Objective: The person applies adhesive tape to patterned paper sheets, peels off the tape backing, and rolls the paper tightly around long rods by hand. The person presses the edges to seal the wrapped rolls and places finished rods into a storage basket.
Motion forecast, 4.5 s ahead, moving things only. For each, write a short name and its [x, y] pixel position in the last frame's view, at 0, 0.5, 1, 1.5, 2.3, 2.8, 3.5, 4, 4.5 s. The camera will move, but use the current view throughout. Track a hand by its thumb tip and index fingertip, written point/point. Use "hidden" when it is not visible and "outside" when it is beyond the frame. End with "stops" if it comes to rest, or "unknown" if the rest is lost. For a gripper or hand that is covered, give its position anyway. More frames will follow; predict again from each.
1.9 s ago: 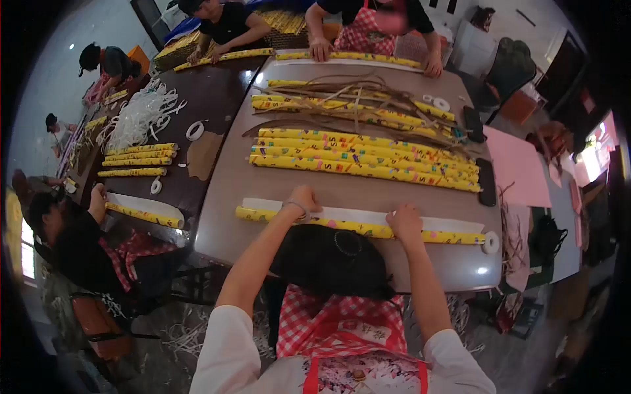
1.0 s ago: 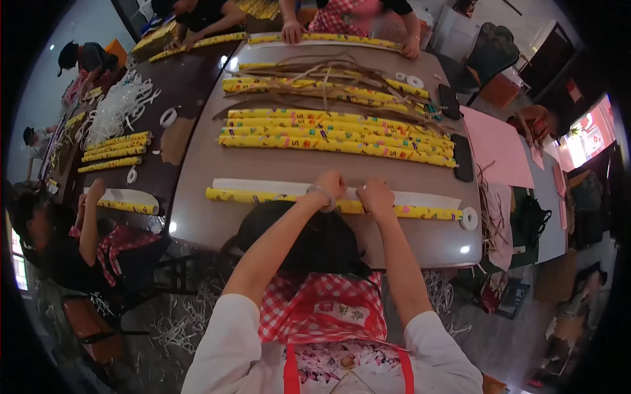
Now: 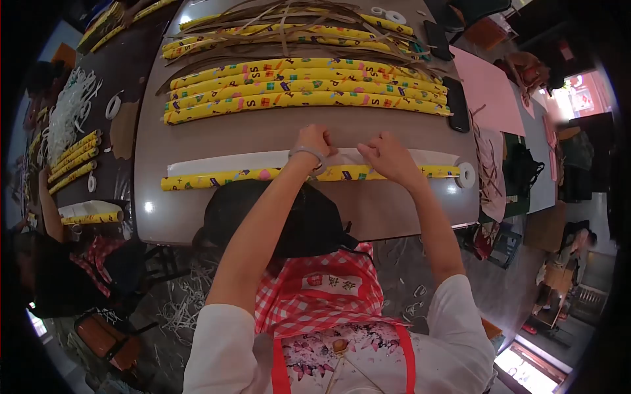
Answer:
yellow patterned paper roll with white flap: [321, 170] [323, 170] [323, 170] [327, 170] [325, 171] [324, 171] [324, 171] [337, 170] [341, 168]
left hand: [336, 152]/[327, 145] [334, 153]/[327, 146] [333, 153]/[325, 145] [334, 153]/[326, 145] [334, 153]/[327, 144] [334, 153]/[326, 144] [334, 152]/[327, 145] [341, 144]/[333, 140] [354, 152]/[347, 142]
right hand: [361, 148]/[372, 151] [393, 145]/[406, 157] [425, 152]/[432, 154] [422, 151]/[431, 152] stops

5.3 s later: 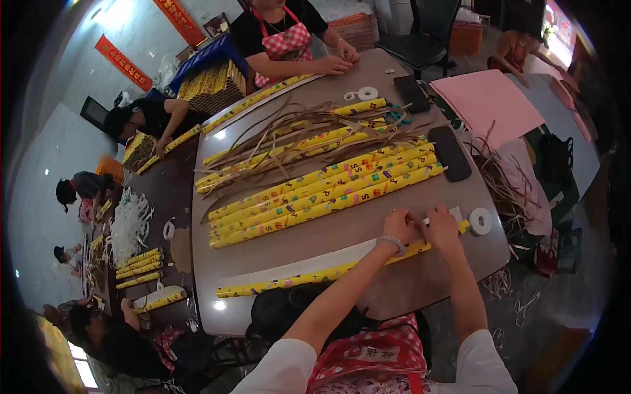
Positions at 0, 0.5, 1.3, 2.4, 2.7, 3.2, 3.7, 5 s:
yellow patterned paper roll with white flap: [349, 265] [363, 261] [371, 259] [367, 259] [367, 259] [368, 259] [368, 259] [374, 256]
small thin white tape roll: [425, 222] [445, 217] [458, 208] stops
left hand: [413, 221]/[411, 218] [415, 225]/[411, 220] [415, 225]/[411, 220] [414, 225]/[411, 220] [414, 225]/[411, 220] [414, 225]/[411, 219] [414, 225]/[411, 220] [437, 218]/[408, 213]
right hand: [421, 224]/[431, 216] [439, 225]/[445, 218] [453, 210]/[462, 205] stops

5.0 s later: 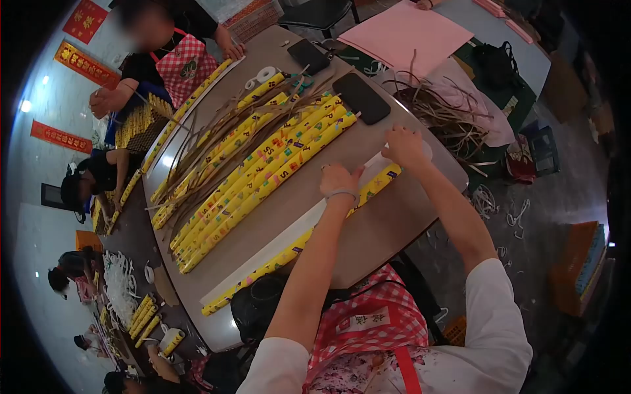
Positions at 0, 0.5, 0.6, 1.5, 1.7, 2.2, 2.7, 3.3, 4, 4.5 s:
left hand: [365, 167]/[335, 173] [347, 180]/[338, 179] [348, 176]/[341, 175] [383, 154]/[381, 151] stops

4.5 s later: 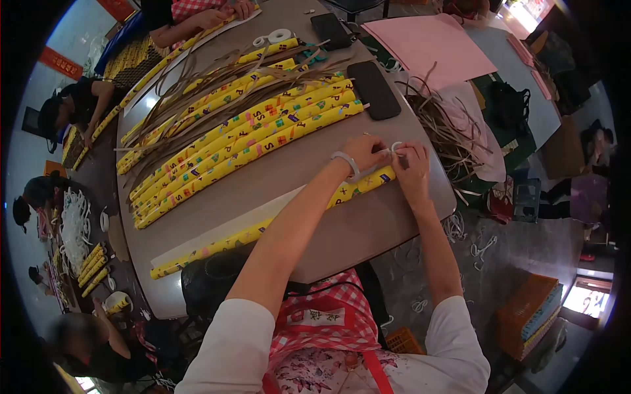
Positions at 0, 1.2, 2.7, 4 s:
yellow patterned paper roll with white flap: [283, 217] [279, 220] [196, 276] [210, 262]
small thin white tape roll: [398, 150] [418, 151] [152, 280] [136, 280]
left hand: [386, 154]/[382, 152] [382, 156]/[384, 145] [144, 288]/[146, 290] [152, 271]/[155, 266]
right hand: [396, 156]/[401, 151] [417, 160]/[422, 157] [246, 335]/[245, 332] [151, 270]/[151, 264]

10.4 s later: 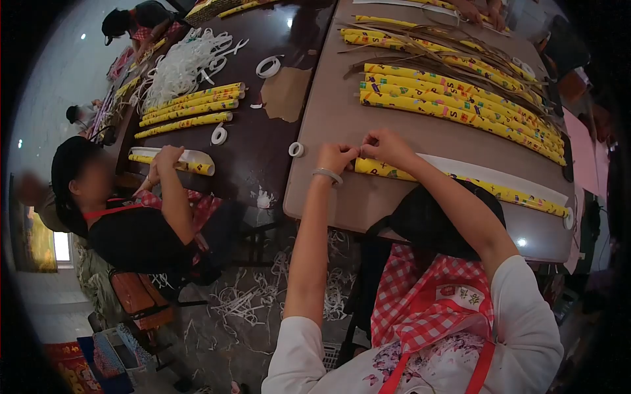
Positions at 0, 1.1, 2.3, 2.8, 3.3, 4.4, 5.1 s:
white tape backing strip: hidden hidden hidden [364, 149] [398, 153] [418, 153] [552, 196]
left hand: [357, 151]/[357, 152] [359, 149]/[357, 151] [356, 151]/[354, 151] [358, 149]/[356, 152] [357, 149]/[356, 152] [373, 177]/[365, 155] [372, 178]/[364, 157]
right hand: [365, 148]/[368, 145] [363, 149]/[367, 148] [361, 149]/[369, 149] [368, 150]/[372, 151] [404, 153]/[406, 152] [421, 157]/[427, 157] [553, 201]/[553, 203]

